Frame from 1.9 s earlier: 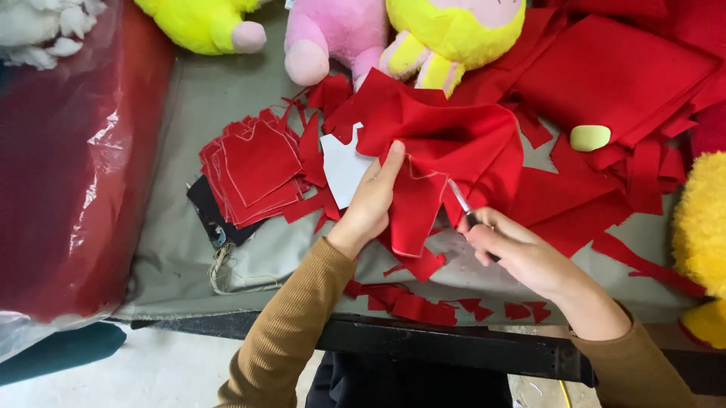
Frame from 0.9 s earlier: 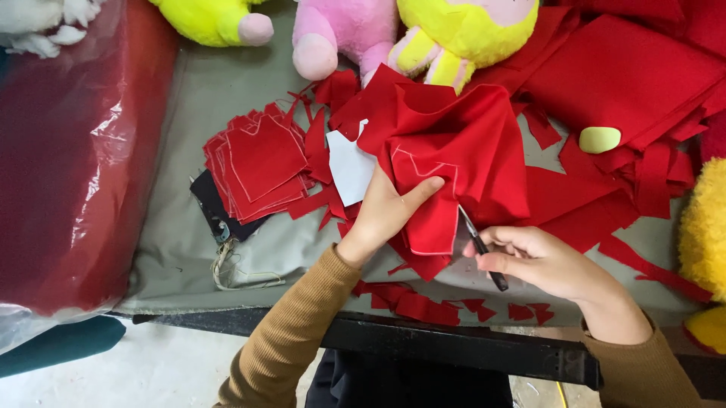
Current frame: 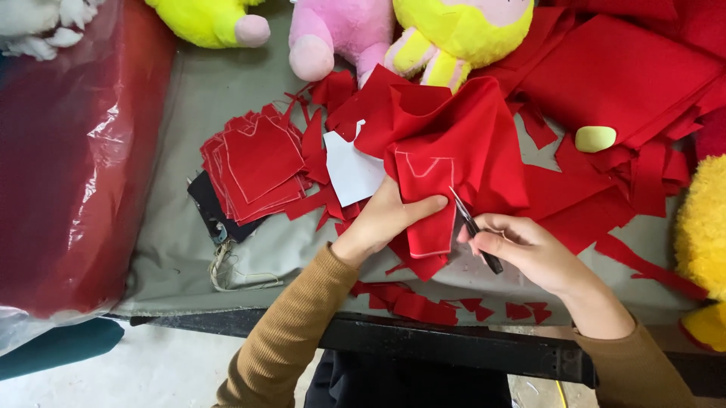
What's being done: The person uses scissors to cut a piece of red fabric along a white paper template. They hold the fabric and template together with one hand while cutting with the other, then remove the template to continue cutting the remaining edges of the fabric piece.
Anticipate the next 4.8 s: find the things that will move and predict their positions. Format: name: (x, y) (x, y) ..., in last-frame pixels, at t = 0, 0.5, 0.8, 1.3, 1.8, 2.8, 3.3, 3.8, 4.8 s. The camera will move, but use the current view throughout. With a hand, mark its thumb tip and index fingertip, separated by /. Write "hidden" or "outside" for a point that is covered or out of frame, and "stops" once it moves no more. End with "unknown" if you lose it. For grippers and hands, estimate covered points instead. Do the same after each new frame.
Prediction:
black-handled scissors: (473, 228) (464, 215) (464, 216) (463, 215) (464, 216) (463, 215) stops
left hand: (451, 198)/(430, 154) (450, 193)/(426, 156) (452, 194)/(428, 158) (458, 197)/(434, 166) (456, 197)/(434, 167) (459, 203)/(437, 173) (458, 203)/(438, 173) (460, 206)/(441, 175) (460, 206)/(445, 179)
right hand: (472, 233)/(467, 248) (465, 220)/(456, 239) (463, 221)/(456, 238) (466, 222)/(454, 233) (467, 226)/(456, 236) (466, 223)/(455, 235) (465, 220)/(454, 234) stops

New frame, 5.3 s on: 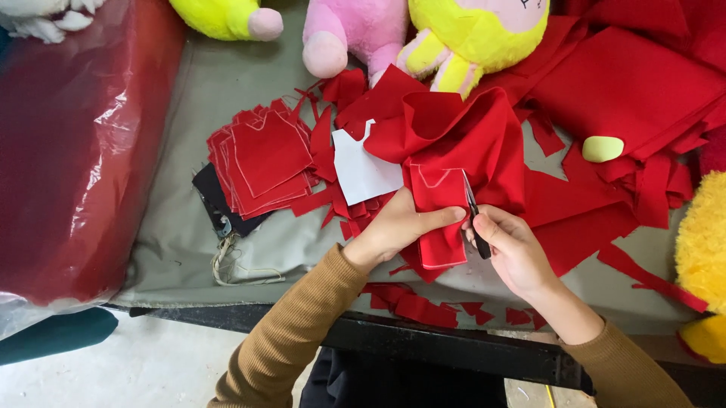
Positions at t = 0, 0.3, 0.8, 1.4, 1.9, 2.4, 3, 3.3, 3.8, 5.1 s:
black-handled scissors: (474, 211) (474, 210) (477, 206) (476, 203) (476, 202) (475, 202) (475, 202) (475, 202) (479, 203) (477, 186)
large red fabric sheet: (463, 138) (463, 138) (465, 136) (464, 139) (464, 139) (465, 139) (465, 139) (465, 140) (464, 140) (446, 134)
chalk-outlined red fabric piece: (439, 209) (439, 208) (442, 214) (447, 226) (447, 227) (443, 226) (446, 227) (445, 227) (442, 224) (423, 219)
left hand: (471, 214)/(458, 186) (473, 214)/(459, 187) (483, 204)/(471, 197) (478, 202)/(467, 200) (477, 202)/(467, 200) (471, 194)/(459, 196) (474, 196)/(460, 197) (474, 196)/(460, 197) (471, 196)/(458, 195) (442, 182)/(435, 192)
right hand: (475, 213)/(464, 230) (475, 215)/(466, 232) (479, 213)/(466, 229) (477, 208)/(457, 215) (477, 208)/(456, 215) (473, 208)/(456, 220) (477, 209)/(458, 217) (476, 209)/(457, 215) (479, 206)/(459, 216) (490, 187)/(496, 223)

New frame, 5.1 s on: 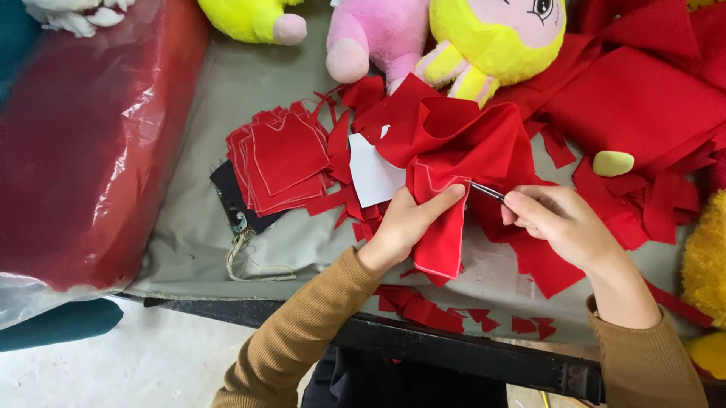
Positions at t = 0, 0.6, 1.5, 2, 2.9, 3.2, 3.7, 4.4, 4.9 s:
black-handled scissors: (495, 194) (482, 188) (480, 183) (482, 184) (487, 181) (487, 185) (478, 188) stops
left hand: (461, 188)/(453, 197) (468, 195)/(460, 197) (466, 192)/(458, 195) (467, 194)/(459, 195) (449, 176)/(450, 183) (458, 188)/(453, 182) (460, 191)/(457, 182) (448, 177)/(450, 183) (442, 186)/(437, 182)
right hand: (507, 195)/(511, 230) (493, 187)/(505, 217) (492, 182)/(500, 208) (493, 183)/(505, 209) (501, 180)/(514, 207) (496, 186)/(503, 210) (489, 190)/(486, 211) (491, 182)/(493, 207) (491, 187)/(496, 209)

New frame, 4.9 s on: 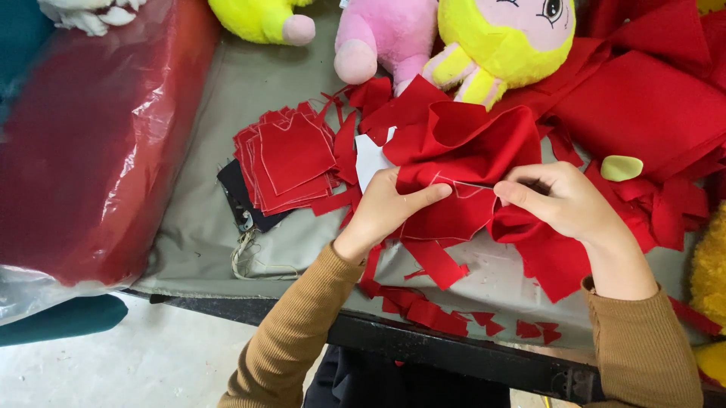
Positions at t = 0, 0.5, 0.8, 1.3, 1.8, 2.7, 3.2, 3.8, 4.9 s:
black-handled scissors: (485, 187) (486, 185) (486, 186) (487, 188) (494, 191) (475, 192) (510, 196) (474, 195) (466, 192)
left hand: (449, 187)/(442, 183) (449, 184)/(446, 183) (449, 182)/(445, 185) (449, 184)/(448, 187) (452, 188)/(452, 183) (455, 193)/(459, 188) (459, 196)/(462, 190) stops
right hand: (497, 189)/(501, 211) (497, 191)/(499, 207) (498, 191)/(499, 208) (498, 192)/(505, 212) (508, 196)/(510, 215) (485, 192)/(492, 216) (487, 200)/(508, 203) (481, 195)/(514, 215) (476, 190)/(509, 209)

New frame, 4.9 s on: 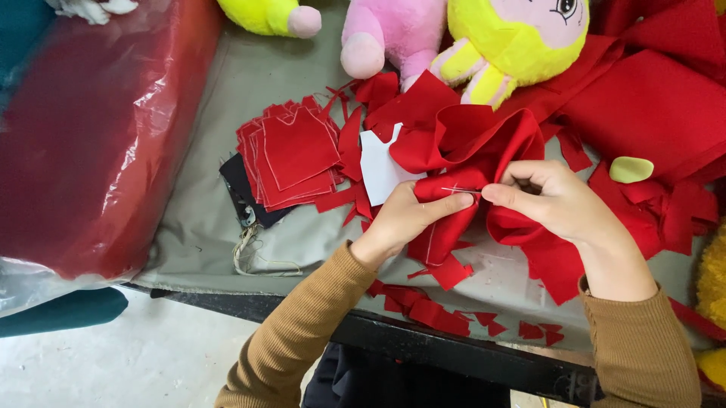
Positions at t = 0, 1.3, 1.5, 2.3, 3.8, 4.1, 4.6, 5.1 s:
black-handled scissors: (474, 192) (493, 180) (484, 182) (468, 190) (464, 197) stops
chalk-outlined red fabric piece: (445, 221) (455, 211) (453, 215) (444, 227) (447, 235) stops
left hand: (470, 198)/(473, 189) (458, 187)/(452, 142) (459, 191)/(459, 154) (460, 201)/(468, 168) (465, 216)/(473, 178) (466, 218)/(474, 180) (466, 221)/(473, 181) (467, 223)/(475, 182)
right hand: (484, 190)/(517, 211) (504, 180)/(518, 204) (493, 183)/(501, 204) (478, 189)/(516, 206) (475, 196)/(515, 212) stops

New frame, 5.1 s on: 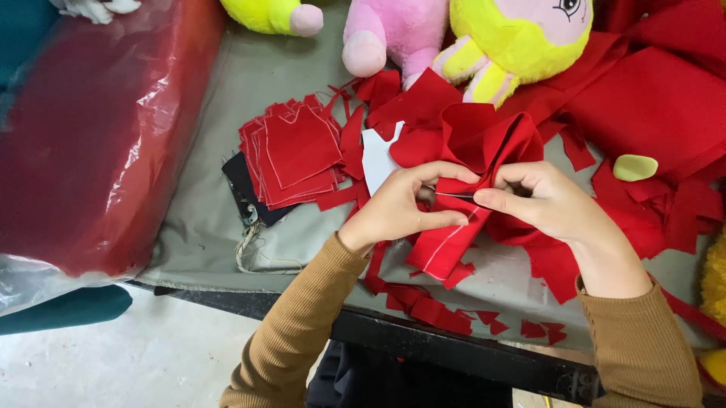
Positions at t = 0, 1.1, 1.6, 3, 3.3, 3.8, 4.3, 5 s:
black-handled scissors: (466, 197) (568, 116) (607, 128) (608, 180) (622, 182) (490, 227) (471, 230) (486, 222)
large red fabric sheet: (487, 139) (499, 102) (501, 118) stops
chalk-outlined red fabric piece: (447, 235) (406, 201) (448, 210) (485, 219) (480, 184) (431, 143) (435, 166) (447, 163)
left hand: (468, 221)/(476, 180) (418, 167)/(420, 136) (430, 159)/(449, 155) (472, 220)/(488, 208) (466, 193)/(472, 188) (422, 153)/(438, 153) (459, 174)/(448, 161) (470, 201)/(464, 181)
right hand: (476, 196)/(516, 212) (581, 120)/(563, 140) (618, 143)/(584, 164) (541, 197)/(579, 198) (587, 183)/(586, 200) (479, 252)/(466, 225) (461, 251)/(450, 249) (477, 240)/(466, 231)

